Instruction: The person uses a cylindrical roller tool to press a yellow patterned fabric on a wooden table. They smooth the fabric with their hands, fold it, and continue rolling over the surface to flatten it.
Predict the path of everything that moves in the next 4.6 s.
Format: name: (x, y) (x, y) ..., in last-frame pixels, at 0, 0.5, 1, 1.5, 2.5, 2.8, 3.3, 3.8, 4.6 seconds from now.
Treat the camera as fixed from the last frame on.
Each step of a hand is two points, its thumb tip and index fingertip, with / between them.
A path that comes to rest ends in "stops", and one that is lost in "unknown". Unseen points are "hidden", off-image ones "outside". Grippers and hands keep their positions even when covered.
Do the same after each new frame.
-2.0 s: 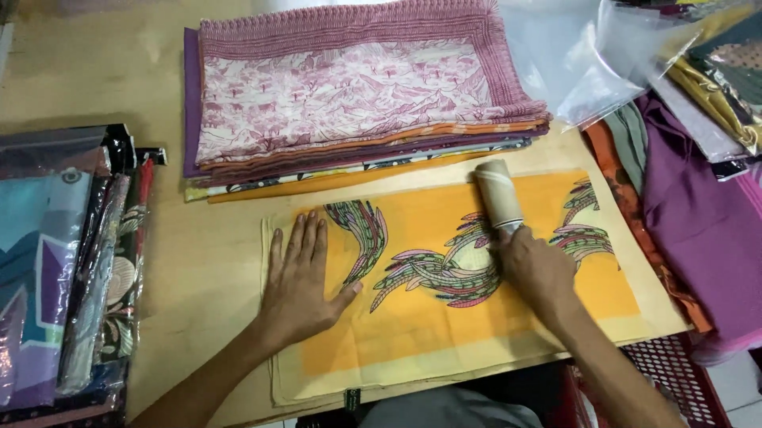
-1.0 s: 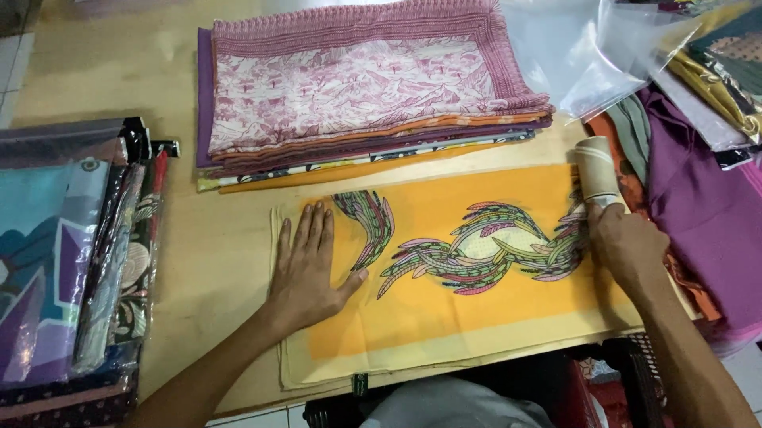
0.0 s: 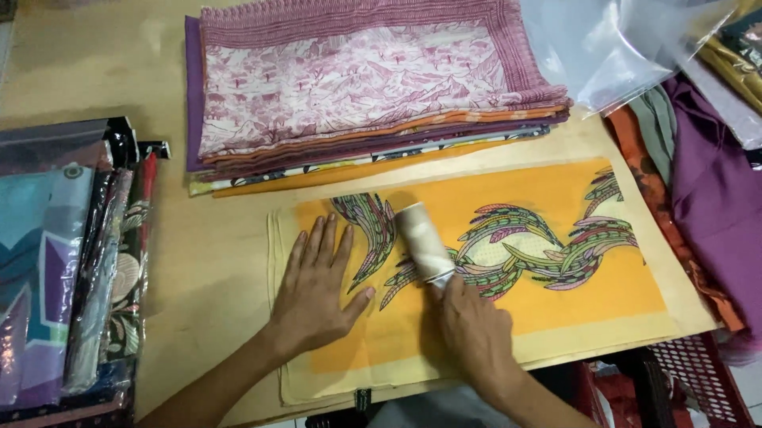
lint roller with white handle: (427, 247) (550, 215) (617, 206) (416, 286) (481, 267) (555, 243) (639, 230) (440, 323) (545, 286)
left hand: (373, 289)/(351, 225) (374, 289)/(355, 224) (374, 289)/(353, 226) (394, 326)/(378, 248) (399, 336)/(378, 246) (398, 336)/(377, 247) (394, 334)/(377, 251) (406, 374)/(406, 284) (409, 378)/(413, 284)
right hand: (434, 293)/(456, 300) (552, 250)/(570, 277) (612, 244)/(633, 262) (424, 336)/(449, 337) (482, 312)/(509, 325) (555, 281)/(575, 304) (633, 266)/(657, 287) (453, 383)/(476, 385) (543, 332)/(579, 352)

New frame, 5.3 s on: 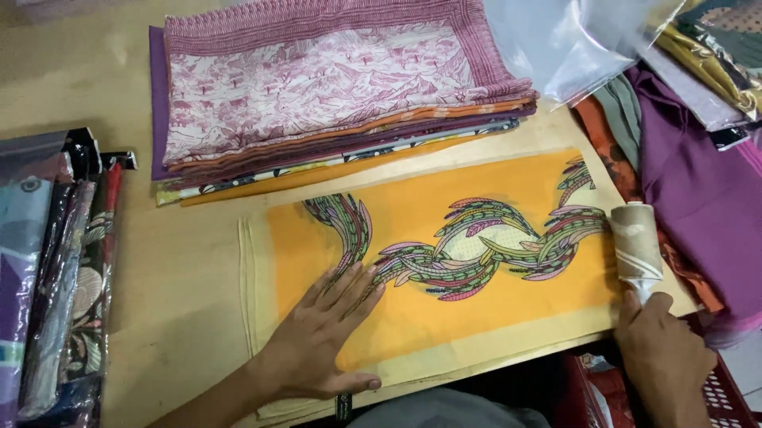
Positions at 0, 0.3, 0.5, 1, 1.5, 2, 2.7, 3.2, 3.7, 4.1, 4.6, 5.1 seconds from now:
lint roller with white handle: (637, 248) (499, 305) (429, 348) (504, 310) (604, 281) (640, 273) (516, 291) (478, 320) (462, 318) (454, 316) (405, 320) (339, 334)
left hand: (384, 382)/(384, 286) (383, 385)/(381, 284) (384, 384)/(384, 280) (384, 384)/(384, 278) (385, 386)/(384, 279) (384, 384)/(385, 282) (352, 359)/(329, 320) (516, 405)/(529, 402) (488, 402)/(459, 386) (475, 398)/(440, 392) (435, 398)/(400, 404) (378, 409)/outside
right hand: (630, 292)/(652, 322) (507, 364)/(520, 359) (447, 401)/(468, 405) (507, 361)/(537, 379) (601, 323)/(624, 359) (635, 319)/(654, 348) (561, 352)/(558, 331) (520, 384)/(505, 370) (566, 309)/(555, 306) (562, 261)/(551, 216) (559, 258)/(546, 213) (556, 259)/(546, 214)

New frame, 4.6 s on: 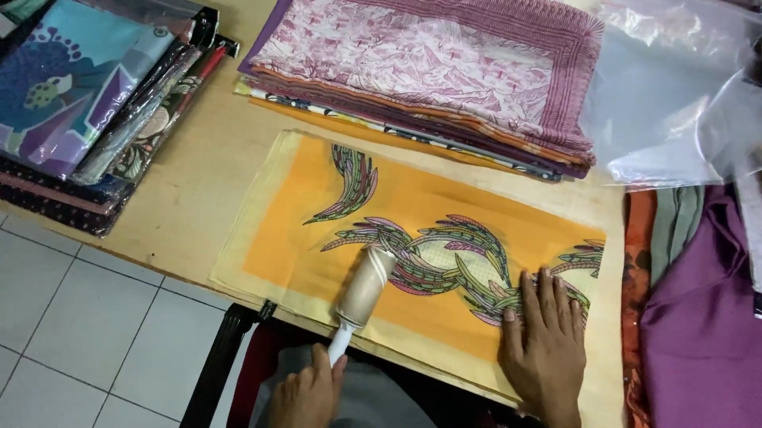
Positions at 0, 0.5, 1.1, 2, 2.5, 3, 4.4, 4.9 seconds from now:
lint roller with white handle: (363, 291) (304, 266) (243, 247) (420, 267) (380, 237) (319, 191) (382, 195) (315, 161)
left hand: (346, 363)/(319, 350) (296, 338)/(267, 337) (238, 320)/(219, 334) (389, 314)/(369, 304) (356, 283)/(329, 270) (304, 239)/(280, 245) (370, 242)/(343, 236) (310, 204)/(286, 214)
right hand: (510, 313)/(526, 270) (507, 312)/(525, 271) (505, 311)/(522, 270) (513, 267)/(528, 227) (511, 265)/(525, 225) (510, 264)/(525, 225) (513, 248)/(527, 210) (511, 248)/(523, 213)

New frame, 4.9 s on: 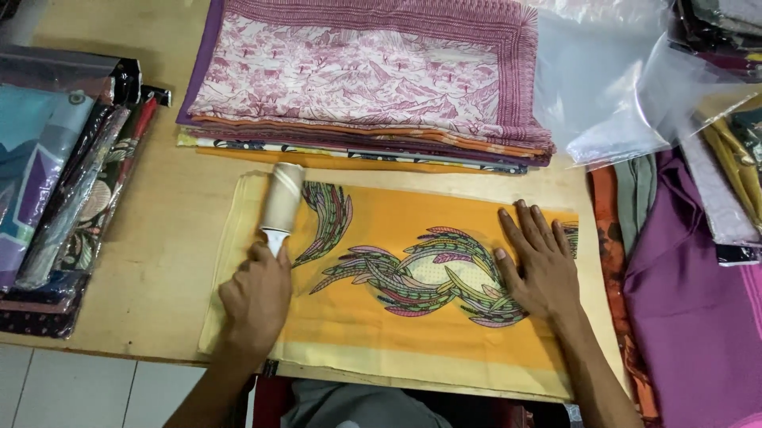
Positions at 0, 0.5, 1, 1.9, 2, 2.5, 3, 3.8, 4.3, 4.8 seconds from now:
lint roller with white handle: (281, 202) (244, 194) (382, 268) (276, 225) (261, 222) (224, 218) (352, 282) (269, 258) (210, 253) (361, 318)
left hand: (286, 248)/(263, 264) (249, 242)/(230, 258) (369, 320)/(348, 317) (279, 275)/(249, 289) (265, 273)/(238, 286) (232, 269)/(212, 286) (346, 338)/(329, 336) (269, 310)/(248, 319) (222, 309)/(211, 312) (355, 380)/(333, 369)

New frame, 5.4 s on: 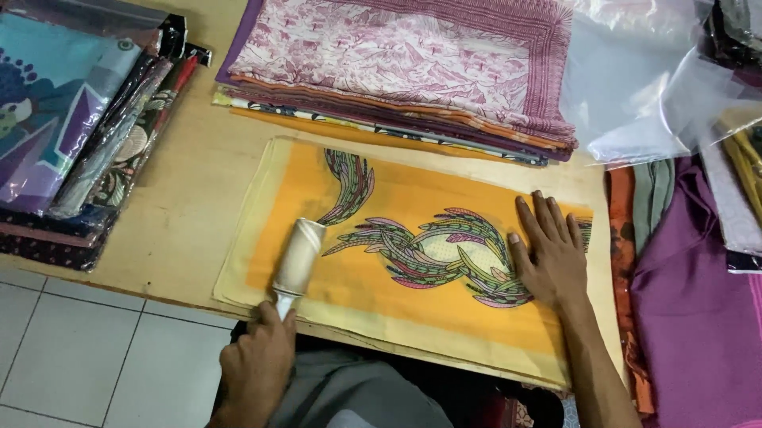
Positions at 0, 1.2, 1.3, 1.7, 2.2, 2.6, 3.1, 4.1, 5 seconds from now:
lint roller with white handle: (298, 262) (384, 302) (401, 314) (374, 298) (277, 274) (224, 266) (342, 258) (364, 279) (398, 295)
left hand: (293, 311)/(265, 315) (368, 365)/(346, 348) (387, 373)/(367, 363) (366, 356)/(343, 351) (278, 330)/(252, 336) (221, 324)/(199, 335) (318, 346)/(316, 316) (366, 282)/(366, 233) (375, 293)/(380, 234)
right hand: (512, 234)/(519, 198) (530, 298)/(531, 258) (512, 309)/(514, 266) (507, 310)/(512, 268) (506, 311)/(511, 268) (505, 310)/(509, 269) (408, 364)/(397, 334) (354, 330)/(370, 351) (383, 340)/(406, 361)

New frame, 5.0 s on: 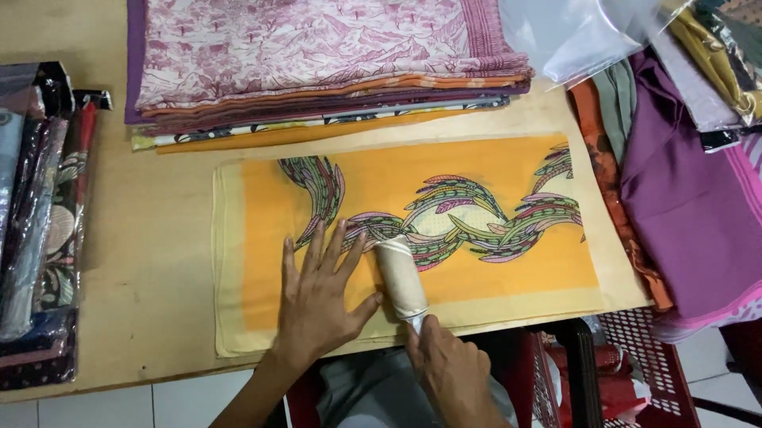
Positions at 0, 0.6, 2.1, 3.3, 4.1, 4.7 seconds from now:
lint roller with white handle: (402, 282) (502, 262) (442, 283) (550, 237) (390, 225) (423, 210)
left hand: (382, 293)/(366, 233) (384, 294)/(365, 233) (418, 296)/(418, 219) (415, 284)/(410, 212) (379, 243)/(362, 181) (380, 244)/(363, 182)
right hand: (403, 331)/(432, 342) (497, 308)/(522, 329) (450, 337)/(469, 335) (536, 286)/(562, 309) (399, 271)/(423, 276) (430, 257)/(455, 263)

